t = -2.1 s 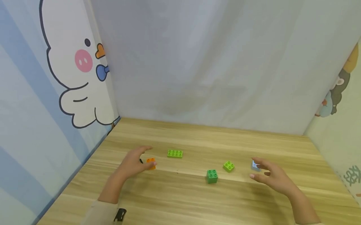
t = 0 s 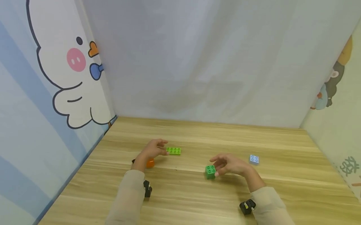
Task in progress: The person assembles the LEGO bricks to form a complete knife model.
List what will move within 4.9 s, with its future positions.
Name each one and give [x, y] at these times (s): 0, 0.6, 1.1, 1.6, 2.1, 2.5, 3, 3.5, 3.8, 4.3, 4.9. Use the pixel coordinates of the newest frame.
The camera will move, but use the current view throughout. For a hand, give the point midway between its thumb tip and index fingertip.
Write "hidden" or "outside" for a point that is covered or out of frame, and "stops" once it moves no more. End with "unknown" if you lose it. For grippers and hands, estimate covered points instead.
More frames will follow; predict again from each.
long lime green LEGO plate: [173, 151] [173, 151] [173, 151] [174, 151] [174, 151] [171, 150] [174, 150] [176, 150] [179, 150] [184, 151] [194, 153]
dark green square LEGO brick: [210, 172] [209, 169] [204, 167] stops
left hand: [167, 145] [167, 146] [168, 147] [168, 148] [168, 148] [166, 148] [167, 148] [170, 149] [172, 148] [177, 149] [186, 152]
right hand: [209, 164] [207, 166] [203, 163] stops

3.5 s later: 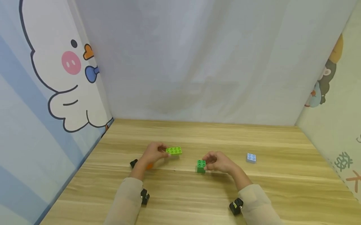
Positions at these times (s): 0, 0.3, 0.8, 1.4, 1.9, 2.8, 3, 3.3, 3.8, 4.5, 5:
long lime green LEGO plate: [174, 151] [177, 151] [182, 152] [192, 153] [197, 156] [201, 160] stops
left hand: [168, 149] [170, 149] [175, 150] [184, 152] [190, 154] [194, 157] [194, 157] [195, 158] stops

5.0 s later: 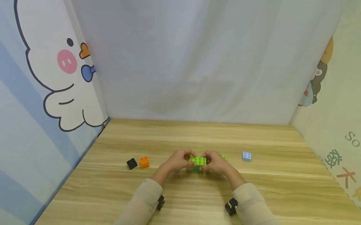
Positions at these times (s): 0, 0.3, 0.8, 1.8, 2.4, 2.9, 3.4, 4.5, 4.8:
left hand: [193, 158] [193, 158] [194, 159] [186, 157] [177, 158] [168, 157] [162, 157] [144, 154] [140, 153]

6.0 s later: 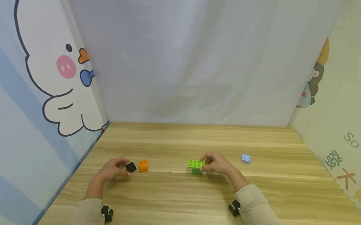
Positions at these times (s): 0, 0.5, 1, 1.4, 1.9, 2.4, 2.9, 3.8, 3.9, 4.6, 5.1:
black square LEGO brick: [131, 167] [131, 167] [130, 166] [131, 163] [135, 161] [141, 158] [148, 157] [157, 156] [159, 156] [171, 156] [180, 155]
left hand: [131, 164] [131, 166] [132, 164] [133, 161] [136, 159] [141, 156] [147, 154] [156, 154] [158, 154] [169, 154] [178, 153]

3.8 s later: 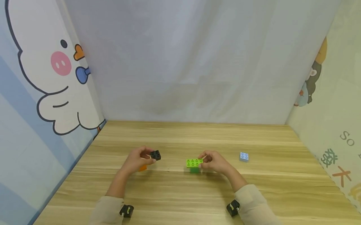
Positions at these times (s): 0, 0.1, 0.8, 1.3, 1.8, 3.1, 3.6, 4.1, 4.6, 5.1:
black square LEGO brick: [156, 155] [157, 155] [170, 155] [179, 154] [184, 154] [193, 158] [194, 159] stops
left hand: [154, 153] [156, 153] [167, 153] [177, 152] [182, 151] [190, 154] [191, 155] stops

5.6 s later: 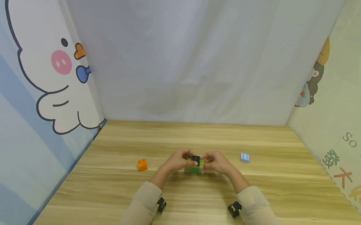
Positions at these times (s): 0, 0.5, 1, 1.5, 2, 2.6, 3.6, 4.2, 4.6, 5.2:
left hand: [194, 158] [194, 158] [192, 157] [188, 159] stops
right hand: [198, 161] [197, 160] [198, 160] [198, 160] [197, 161] [198, 159] [208, 159] [215, 158] [216, 157] [216, 160]

